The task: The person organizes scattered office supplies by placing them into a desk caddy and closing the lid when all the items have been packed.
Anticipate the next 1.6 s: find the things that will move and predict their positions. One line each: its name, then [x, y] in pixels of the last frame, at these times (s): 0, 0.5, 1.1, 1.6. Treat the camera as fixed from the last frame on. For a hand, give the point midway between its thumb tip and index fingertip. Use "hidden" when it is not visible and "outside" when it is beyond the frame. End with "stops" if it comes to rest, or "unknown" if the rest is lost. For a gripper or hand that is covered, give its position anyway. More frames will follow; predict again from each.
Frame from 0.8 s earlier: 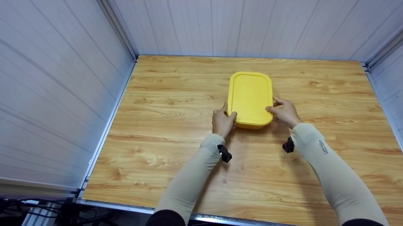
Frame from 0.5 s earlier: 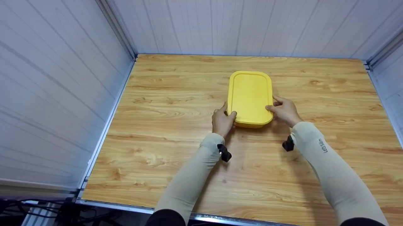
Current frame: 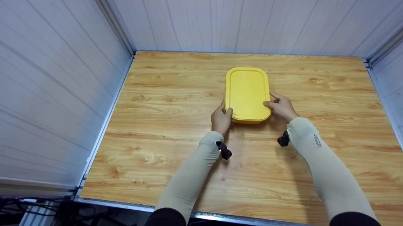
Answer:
left hand: [225, 102] [225, 99] [231, 75] [232, 77]
right hand: [265, 95] [265, 94] [259, 78] [259, 77]

